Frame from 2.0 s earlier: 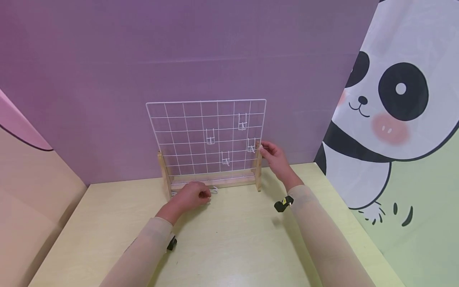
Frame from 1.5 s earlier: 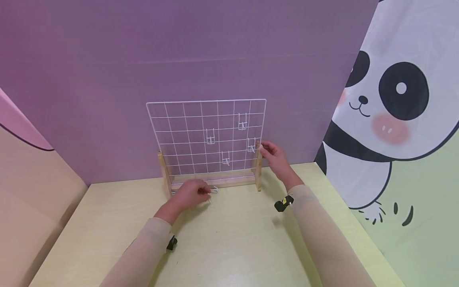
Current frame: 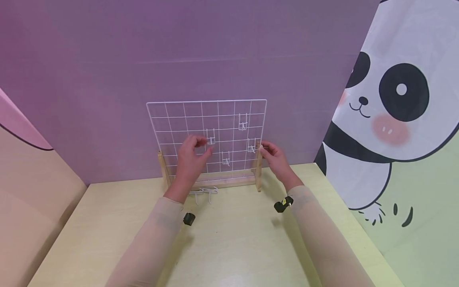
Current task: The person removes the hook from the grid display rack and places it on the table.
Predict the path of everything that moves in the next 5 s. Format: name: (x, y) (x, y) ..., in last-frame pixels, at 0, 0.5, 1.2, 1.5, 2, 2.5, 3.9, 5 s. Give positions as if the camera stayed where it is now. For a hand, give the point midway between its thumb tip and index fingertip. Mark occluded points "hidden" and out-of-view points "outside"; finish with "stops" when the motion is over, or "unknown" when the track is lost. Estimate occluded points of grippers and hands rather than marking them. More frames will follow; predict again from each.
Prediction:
white wire hook: (211, 139) (211, 138) (211, 135) (211, 132) (211, 134) (213, 141) (212, 159) (215, 170)
left hand: (205, 145) (206, 144) (206, 141) (205, 138) (205, 139) (205, 145) (202, 161) (207, 172)

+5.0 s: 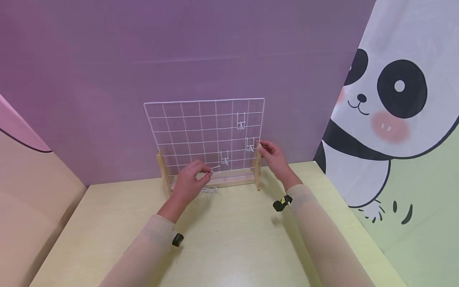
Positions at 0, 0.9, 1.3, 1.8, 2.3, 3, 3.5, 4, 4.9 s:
white wire hook: (214, 170) (221, 176) (225, 178) (226, 179) (227, 182) (227, 184) (227, 186) stops
left hand: (206, 172) (213, 178) (216, 179) (217, 181) (217, 184) (218, 186) (217, 187) stops

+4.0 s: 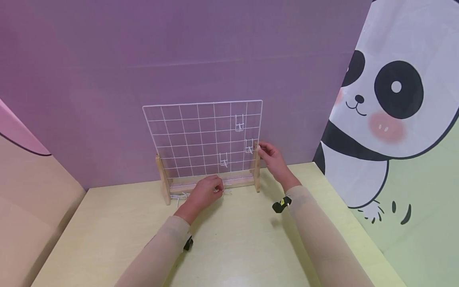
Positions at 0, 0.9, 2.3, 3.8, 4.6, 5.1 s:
left hand: (216, 190) (216, 192) (219, 197) (217, 175) (222, 167) (222, 167)

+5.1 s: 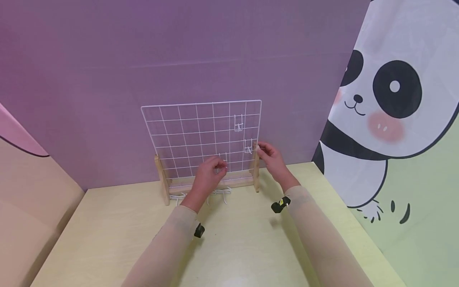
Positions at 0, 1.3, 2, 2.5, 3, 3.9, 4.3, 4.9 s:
white wire hook: (223, 160) (222, 158) (224, 155) (228, 155) (234, 158) (237, 161) (239, 167) (242, 173)
left hand: (221, 168) (220, 162) (220, 160) (222, 159) (224, 161) (228, 164) (229, 167) (231, 174)

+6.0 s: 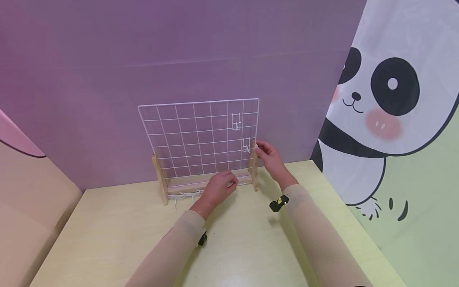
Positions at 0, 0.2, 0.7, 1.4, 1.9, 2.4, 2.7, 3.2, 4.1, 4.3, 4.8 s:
left hand: (230, 183) (230, 184) (231, 188) (232, 191) (234, 193) (234, 194) (234, 195) (234, 194) (232, 175) (230, 164) (227, 138)

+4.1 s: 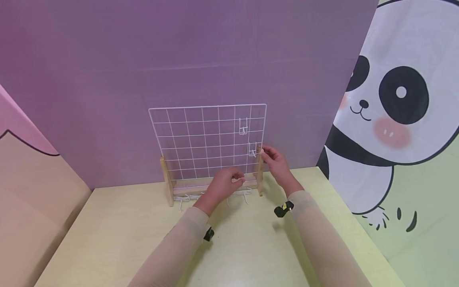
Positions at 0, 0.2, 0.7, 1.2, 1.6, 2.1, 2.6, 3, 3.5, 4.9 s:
white wire hook: (243, 128) (243, 128) (243, 128) (243, 128) (243, 128) (243, 127) (241, 122) (243, 127) (234, 140) (202, 169)
left hand: (238, 178) (235, 167) (234, 141) (237, 134) (239, 134) (239, 133) (237, 129) (237, 134) (224, 147) (191, 173)

